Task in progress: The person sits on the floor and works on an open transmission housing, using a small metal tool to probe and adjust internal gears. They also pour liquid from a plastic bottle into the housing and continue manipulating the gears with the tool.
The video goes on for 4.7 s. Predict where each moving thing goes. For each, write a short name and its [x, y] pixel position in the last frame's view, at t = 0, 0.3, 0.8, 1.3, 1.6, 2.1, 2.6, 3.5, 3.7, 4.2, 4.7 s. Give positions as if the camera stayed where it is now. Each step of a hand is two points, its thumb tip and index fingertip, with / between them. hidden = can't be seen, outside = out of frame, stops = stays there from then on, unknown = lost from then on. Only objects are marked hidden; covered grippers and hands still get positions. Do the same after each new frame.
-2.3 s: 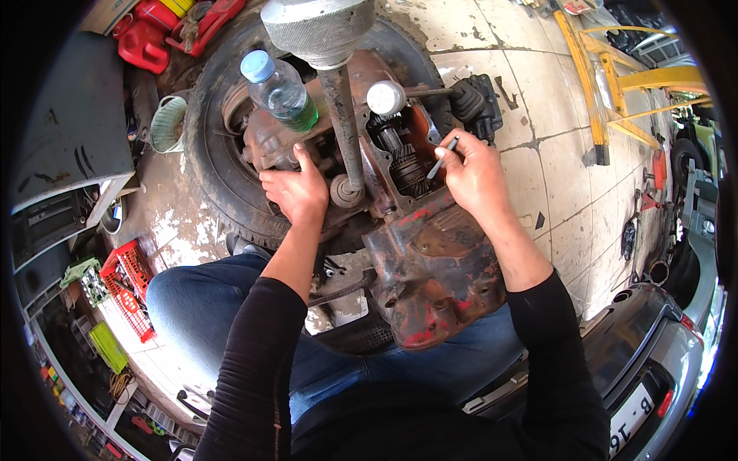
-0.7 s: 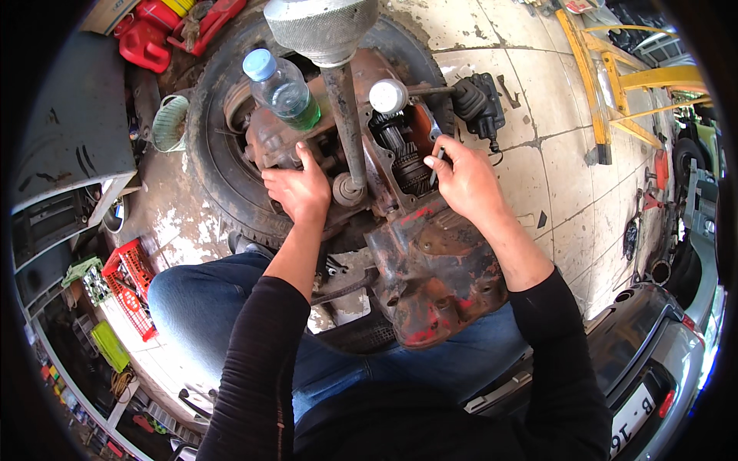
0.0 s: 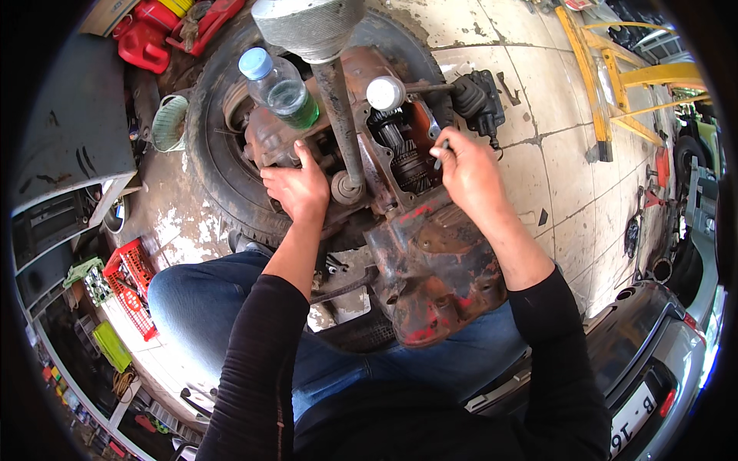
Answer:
small metal rod tool: [442, 154] [434, 157] [440, 152] [434, 160] [437, 155] [440, 155] [442, 147] [430, 148] [437, 138] stops
right hand: [435, 150]/[442, 149] [434, 150]/[434, 150] [443, 147]/[437, 144] [442, 158]/[437, 155] [441, 150]/[440, 149] [443, 143]/[443, 139] [450, 140]/[450, 141] [436, 139]/[436, 136] [441, 131]/[444, 130] stops

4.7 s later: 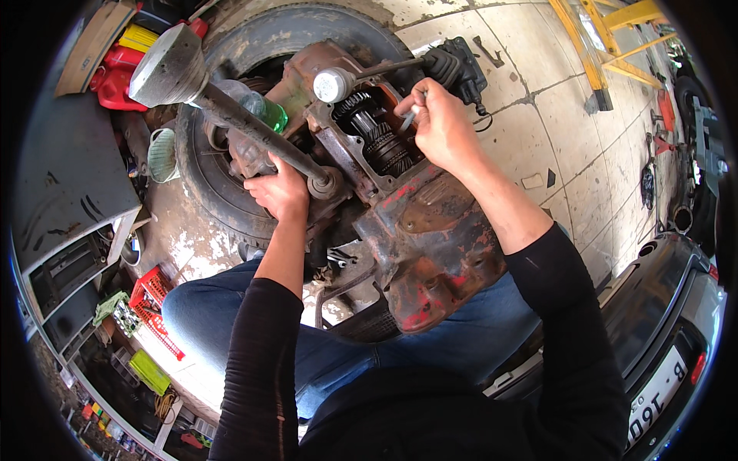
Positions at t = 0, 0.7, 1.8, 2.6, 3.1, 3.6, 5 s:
small metal rod tool: [412, 115] [400, 125] [402, 133] [390, 137] [397, 122] [386, 137] [404, 126]
right hand: [412, 106]/[415, 104] [402, 116]/[411, 116] [408, 125]/[412, 123] [393, 131]/[399, 130] [401, 114]/[399, 114] [394, 127]/[393, 125] [407, 121]/[410, 125]

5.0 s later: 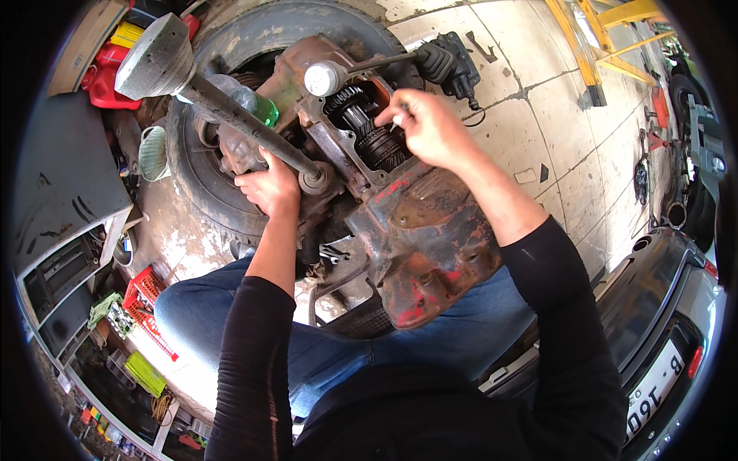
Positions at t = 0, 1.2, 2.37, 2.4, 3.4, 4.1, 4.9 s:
small metal rod tool: [397, 120] [390, 125] [415, 119] [413, 126] [392, 124] [388, 123] [397, 116]
right hand: [399, 115]/[402, 119] [402, 116]/[419, 118] [412, 121]/[409, 134] [412, 123]/[409, 136] [399, 120]/[421, 121] [398, 111]/[419, 114] [403, 107]/[418, 116]

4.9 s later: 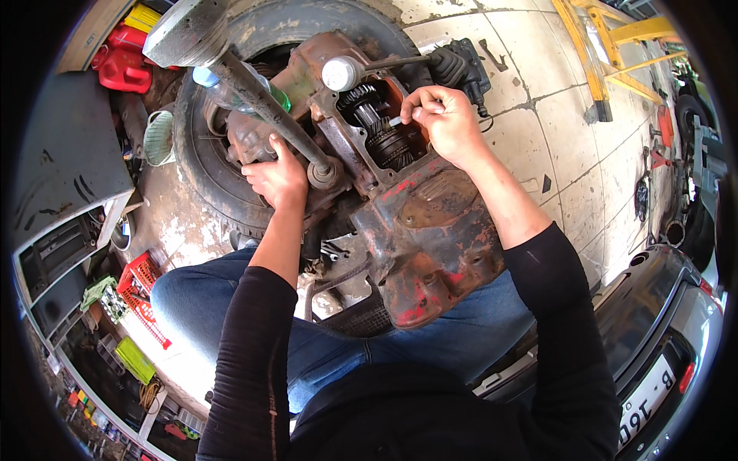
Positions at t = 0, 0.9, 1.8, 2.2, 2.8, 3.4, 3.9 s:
small metal rod tool: [409, 116] [420, 104] [401, 119] [397, 127] [396, 118] stops
right hand: [415, 108]/[429, 118] [412, 101]/[433, 111] [398, 117]/[416, 121] [400, 120]/[414, 126] [397, 111]/[396, 108] [389, 123]/[388, 121] [391, 120]/[390, 118]

